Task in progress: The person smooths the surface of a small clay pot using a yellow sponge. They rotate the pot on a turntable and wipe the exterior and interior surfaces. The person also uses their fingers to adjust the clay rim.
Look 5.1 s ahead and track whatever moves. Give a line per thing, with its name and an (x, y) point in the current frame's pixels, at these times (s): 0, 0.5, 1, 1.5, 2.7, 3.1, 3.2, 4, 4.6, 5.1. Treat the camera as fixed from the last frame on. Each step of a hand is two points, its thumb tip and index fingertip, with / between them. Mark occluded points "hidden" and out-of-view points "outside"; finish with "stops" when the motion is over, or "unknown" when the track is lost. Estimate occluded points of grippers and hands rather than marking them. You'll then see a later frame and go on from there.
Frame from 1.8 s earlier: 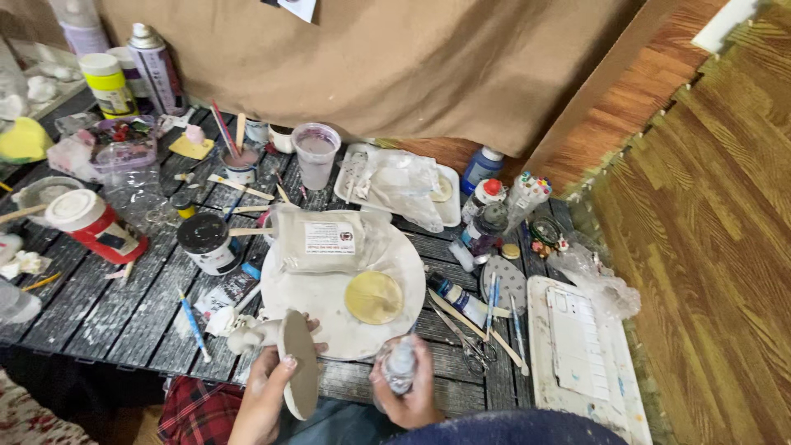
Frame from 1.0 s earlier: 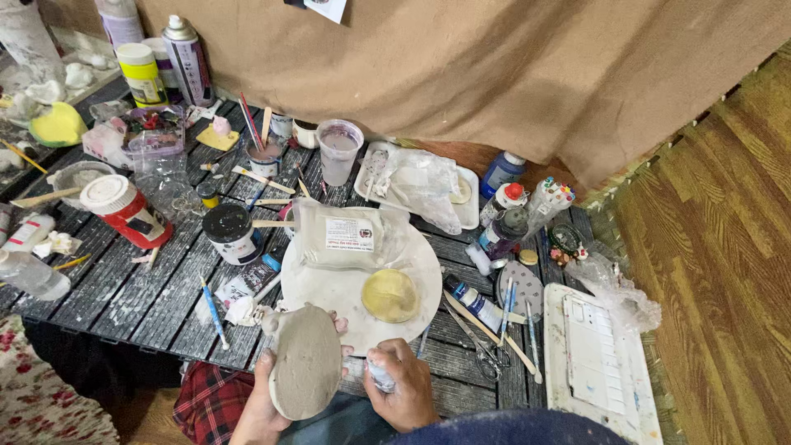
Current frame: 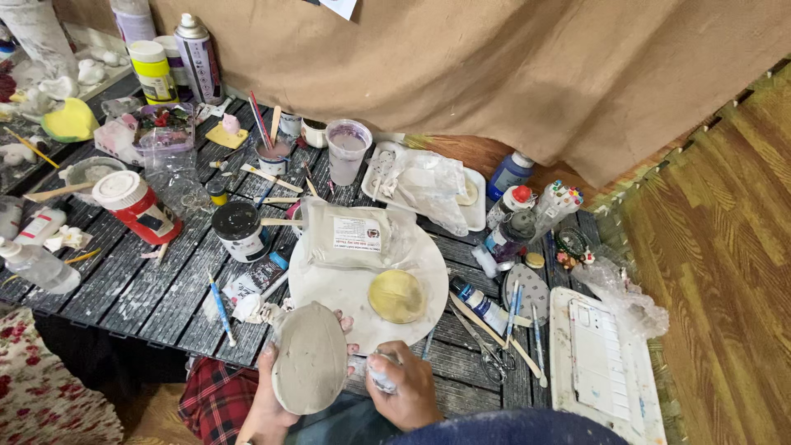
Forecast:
small clay pot with figure on oval base: (308, 355) (304, 352) (304, 355) (306, 351) (296, 336) (312, 348) (311, 344) (313, 333) (326, 326) (353, 330)
small clear spray bottle: (384, 371) (384, 379) (484, 336) (480, 315) (474, 324) stops
round yellow sponge: (397, 295) (397, 295) (397, 295) (397, 295) (309, 380) (342, 320) (343, 328) (371, 387) (372, 332) (388, 310)
left hand: (266, 340)/(324, 320) (266, 338)/(321, 318) (285, 339)/(327, 317) (299, 336)/(327, 320) (289, 323)/(322, 303) (306, 334)/(327, 321) (303, 332)/(322, 319) (297, 330)/(318, 296) (351, 354)/(334, 314) (377, 351)/(345, 304)
right hand: (365, 371)/(373, 355) (365, 373)/(379, 366) (460, 333)/(514, 322) (456, 310)/(503, 292) (314, 377)/(303, 372) (334, 325)/(330, 308) (328, 343)/(317, 328) (355, 378)/(358, 370) (359, 330)/(354, 320) (376, 309)/(370, 300)

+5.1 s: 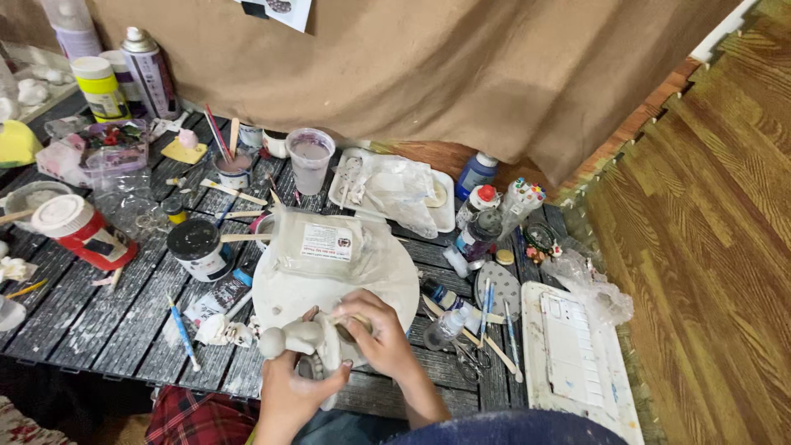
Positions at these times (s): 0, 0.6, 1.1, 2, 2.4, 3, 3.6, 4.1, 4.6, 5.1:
small clay pot with figure on oval base: (314, 347) (321, 339) (318, 335) (334, 331) (380, 308) (380, 308) (380, 308) (380, 308) (380, 308) (303, 299)
round yellow sponge: (355, 321) (353, 310) (367, 366) (419, 338) (420, 353) (405, 378) (400, 367) (380, 382) (408, 386) (365, 390)
plastic-wrapped clay block with label: (320, 245) (320, 245) (320, 245) (320, 245) (307, 252) (299, 264) (309, 252) (304, 265) (318, 247) (365, 247)
left hand: (345, 364)/(311, 318) (351, 366)/(314, 308) (342, 368)/(309, 303) (328, 402)/(313, 313) (339, 391)/(320, 348) (358, 381)/(350, 349) (343, 377)/(310, 339) (365, 387)/(355, 353) (343, 390)/(305, 317) (316, 357)/(257, 296)
right hand: (342, 321)/(335, 313) (346, 309)/(338, 300) (360, 357)/(354, 352) (426, 319)/(426, 309) (408, 341)/(414, 333) (393, 368)/(401, 365) (391, 354)/(397, 348) (372, 376)/(377, 371) (406, 375)/(411, 370) (363, 369)/(367, 362)

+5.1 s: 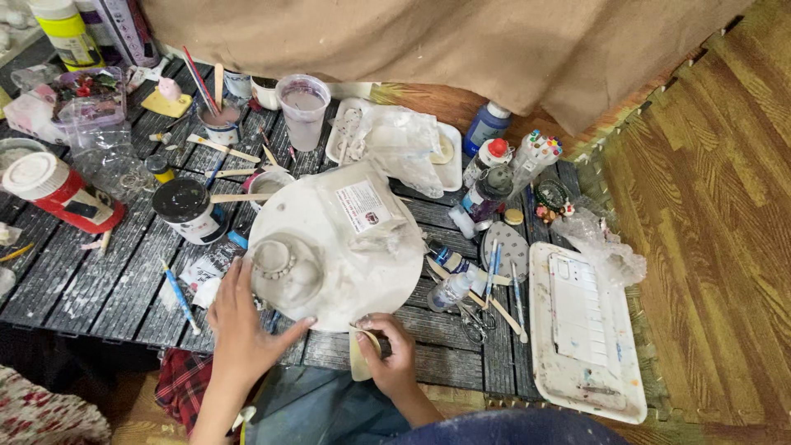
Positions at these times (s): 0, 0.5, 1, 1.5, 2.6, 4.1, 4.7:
small clay pot with figure on oval base: (285, 271) (282, 267) (296, 287) (296, 280) (333, 298) stops
round yellow sponge: (363, 354) (362, 355) (406, 325) (372, 284) (402, 308) (358, 347) (391, 332)
plastic-wrapped clay block with label: (362, 206) (364, 207) (346, 202) (349, 200) (324, 201) (310, 205) (310, 205)
left hand: (311, 323)/(244, 260) (314, 298)/(244, 238) (299, 344)/(287, 251) (292, 338)/(269, 251) (309, 343)/(253, 255) (321, 339)/(288, 294) (335, 336)/(282, 293)
right hand: (361, 333)/(365, 326) (358, 337)/(361, 331) (393, 315)/(392, 308) (362, 277)/(366, 270) (390, 297)/(390, 293) (344, 342)/(355, 333) (380, 315)/(387, 315)

